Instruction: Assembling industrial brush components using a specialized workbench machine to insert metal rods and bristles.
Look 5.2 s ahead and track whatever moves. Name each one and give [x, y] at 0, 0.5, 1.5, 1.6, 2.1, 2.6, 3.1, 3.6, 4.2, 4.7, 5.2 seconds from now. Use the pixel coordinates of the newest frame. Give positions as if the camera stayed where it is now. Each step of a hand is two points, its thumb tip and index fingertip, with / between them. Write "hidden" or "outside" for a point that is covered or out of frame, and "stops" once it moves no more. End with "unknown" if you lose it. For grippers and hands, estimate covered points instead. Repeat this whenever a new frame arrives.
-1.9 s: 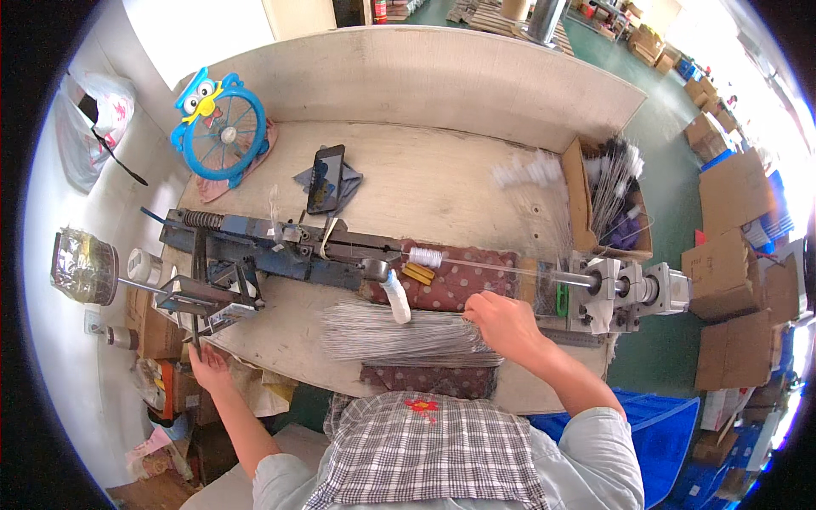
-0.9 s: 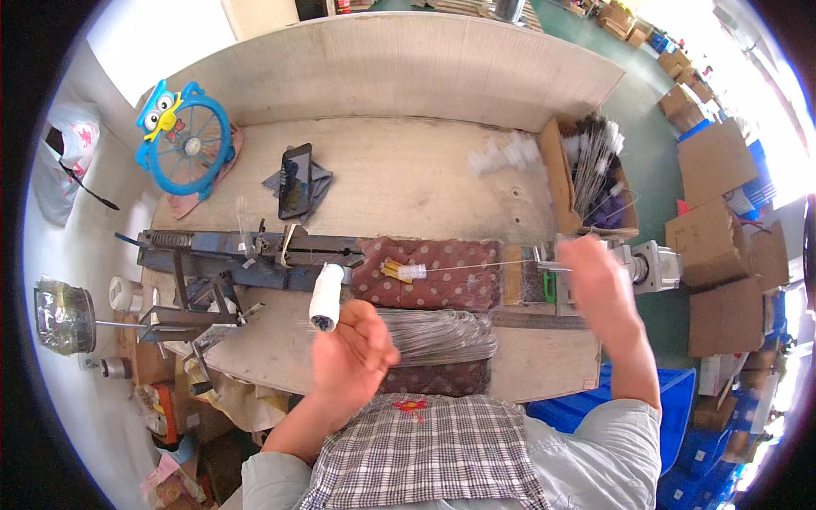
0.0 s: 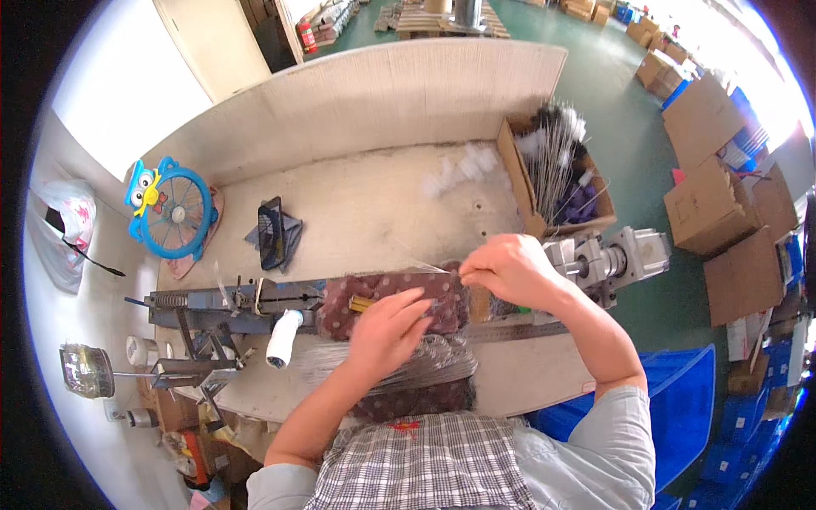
white clamp lever handle: [283, 338] [288, 343] [337, 336] stops
brass bristle comb tool: [361, 305] [363, 309] [367, 317] [362, 319] [367, 311] [405, 284] [353, 279] [360, 293] [351, 288] [344, 284] [347, 282]
metal brush wire: [449, 272] [414, 291] [444, 289] stops
white bristle tuft: hidden hidden hidden hidden [280, 350] [386, 292] [339, 291] [337, 295] stops
left hand: [426, 322]/[426, 301] [307, 339]/[323, 341] [274, 346]/[282, 347] [249, 362]/[260, 362] [284, 356]/[291, 357] [396, 295]/[405, 289] [344, 299]/[355, 298] [337, 296]/[360, 297] [339, 299]/[347, 294] stops
right hand: [470, 279]/[467, 273] [337, 298]/[338, 295] [384, 318]/[375, 311] [385, 316]/[371, 309] [392, 305]/[375, 293] [419, 287]/[415, 275] [368, 283]/[372, 276] [360, 290]/[362, 284] [357, 306]/[347, 292] [368, 305]/[355, 290] [369, 304]/[357, 289]

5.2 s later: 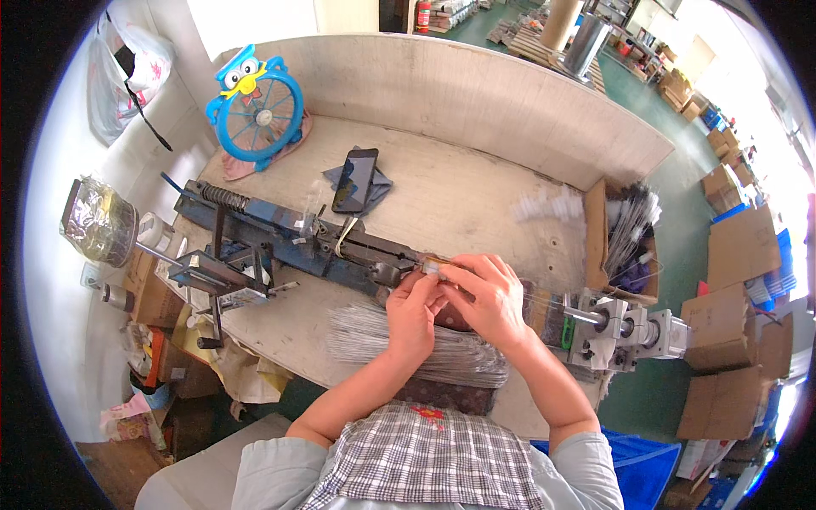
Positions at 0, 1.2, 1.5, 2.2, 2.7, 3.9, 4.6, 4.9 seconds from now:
brass bristle comb tool: [436, 260] [435, 260] [434, 267] [432, 284] stops
metal brush wire: [535, 298] [535, 298] [535, 298] [535, 298] [535, 298] [487, 287] hidden hidden
metal brush wire: hidden hidden hidden hidden hidden [584, 236] [533, 278] [506, 280]
white bristle tuft: [431, 268] [436, 269] [447, 274] [447, 274] [447, 274] [452, 282] hidden hidden
left hand: [428, 274]/[436, 269] [433, 274]/[439, 270] [397, 268]/[432, 265] [354, 311]/[361, 297] [201, 321]/[213, 319] [543, 309]/[546, 300] [539, 282]/[535, 280] [500, 308]/[508, 298]
right hand: [452, 288]/[450, 270] [454, 289]/[458, 270] [470, 294]/[473, 282] [467, 335]/[471, 332] [491, 337]/[490, 334] [583, 286]/[581, 271] [554, 292]/[555, 286] [545, 306]/[543, 300]

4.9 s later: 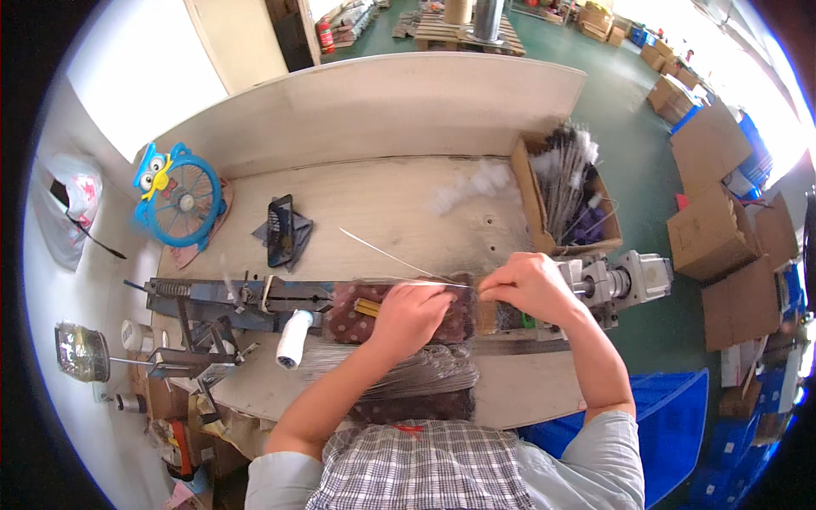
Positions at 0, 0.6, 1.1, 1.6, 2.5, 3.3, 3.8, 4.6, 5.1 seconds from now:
white clamp lever handle: [293, 339] [289, 345] [330, 346] [309, 350] stops
brass bristle comb tool: [367, 307] [367, 307] [367, 307] [378, 319] [410, 289] [352, 291] [366, 300] hidden hidden
metal brush wire: [440, 280] [438, 299] [461, 298] stops
white bristle tuft: hidden hidden hidden hidden [359, 307] [325, 309] [307, 312] stops
left hand: [446, 308]/[450, 296] [319, 320]/[339, 329] [360, 322]/[363, 320] [271, 343]/[280, 347] [389, 304]/[400, 306] [357, 301]/[371, 304] [333, 299]/[363, 292] [356, 301]/[361, 292] [346, 303]/[359, 297]
right hand: [485, 296]/[483, 289] [348, 302]/[351, 295] [383, 318]/[379, 310] [390, 323]/[385, 313] [423, 291]/[420, 280] [372, 292]/[373, 283] [367, 304]/[365, 283] [372, 309]/[359, 294] [370, 307]/[358, 286]

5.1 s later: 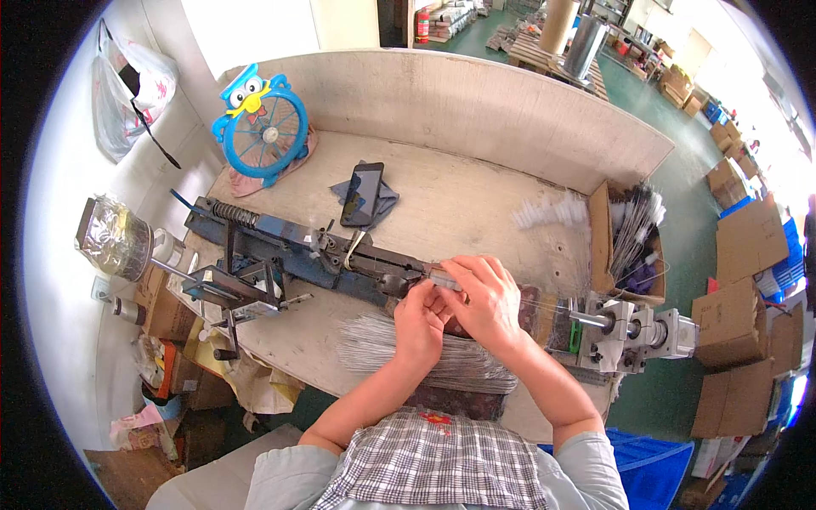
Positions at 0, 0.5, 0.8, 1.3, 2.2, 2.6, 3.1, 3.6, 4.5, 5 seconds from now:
white clamp lever handle: [425, 311] [425, 311] [425, 311] [425, 311] [425, 311] [436, 302] [356, 287] [356, 287] [420, 314] [417, 311]
metal brush wire: hidden hidden hidden hidden hidden hidden [618, 246] [545, 255] [521, 299] [487, 290]
white bristle tuft: [441, 278] [447, 278] [468, 284] [468, 284] [468, 284] [468, 284] [468, 284] hidden hidden hidden
left hand: [424, 282]/[438, 280] [438, 281]/[444, 275] [413, 277]/[440, 272] [406, 286]/[440, 285] [286, 331]/[297, 327] [450, 298]/[460, 312] [519, 332]/[520, 341] [539, 285]/[549, 273] [383, 293]/[404, 320] [432, 317]/[427, 309]
right hand: [450, 292]/[448, 268] [461, 296]/[462, 279] [467, 301]/[474, 278] [482, 303]/[482, 293] [498, 350]/[495, 345] [516, 346]/[510, 337] [618, 291]/[616, 282] [566, 292]/[566, 288] [426, 279]/[427, 275] [467, 306]/[459, 291]

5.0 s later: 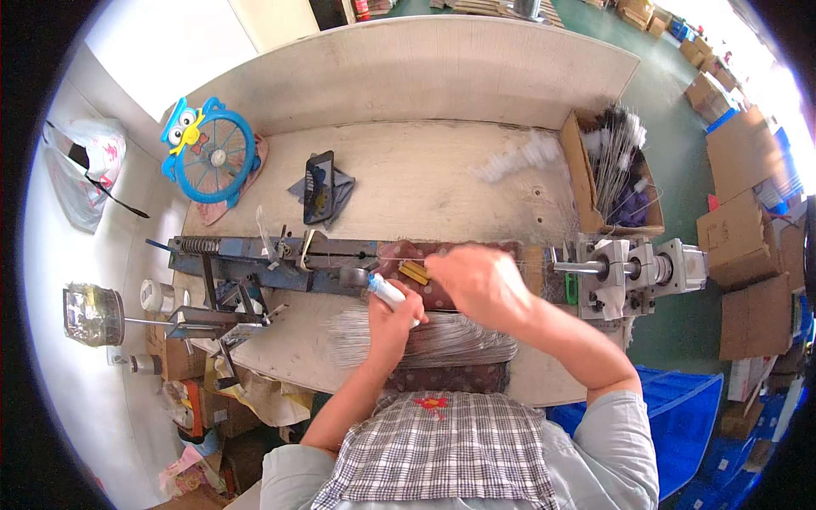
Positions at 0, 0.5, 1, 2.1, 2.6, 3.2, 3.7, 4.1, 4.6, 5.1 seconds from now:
brass bristle comb tool: [414, 272] [420, 283] [424, 295] [422, 235] [417, 260] hidden hidden hidden hidden hidden
white bristle tuft: hidden hidden [265, 316] [401, 255] [376, 263] [385, 259] [379, 263] stops
left hand: [413, 296]/[406, 289] [291, 307]/[300, 310] [282, 317]/[287, 317] [406, 262]/[418, 265] [382, 260]/[418, 257] [401, 265]/[406, 258] [399, 265]/[405, 261] [402, 262]/[408, 259] [404, 262]/[407, 254] [391, 260]/[409, 253]
right hand: [442, 279]/[429, 266] [442, 285]/[433, 280] [453, 289]/[432, 277] [441, 239]/[443, 232] [423, 259]/[421, 248] [426, 272]/[419, 255] [423, 272]/[413, 253] [428, 271]/[421, 249] [423, 271]/[417, 254] [431, 270]/[429, 250]

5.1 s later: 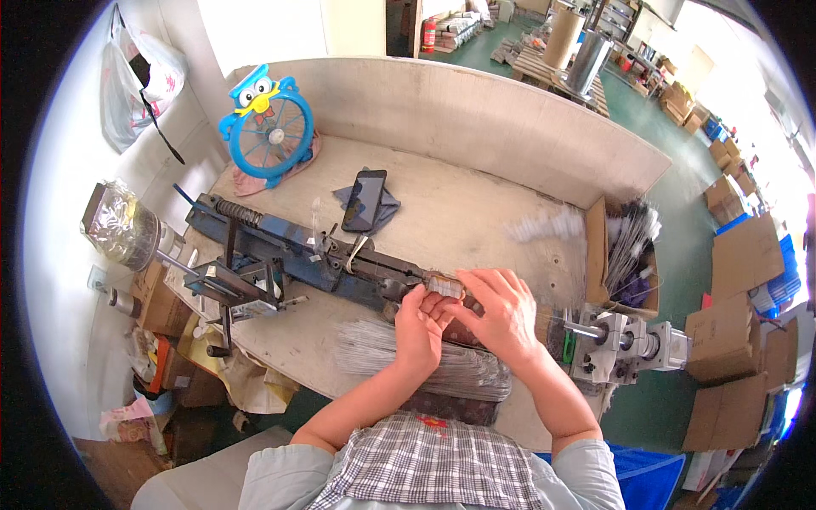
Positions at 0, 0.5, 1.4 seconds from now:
black crank handle: [218, 351] [218, 351] [200, 351]
left hand: [423, 287]/[439, 285] [398, 288]/[440, 288] [203, 329]/[216, 330]
right hand: [460, 304]/[463, 286] [476, 316]/[479, 306] [486, 349]/[487, 337]

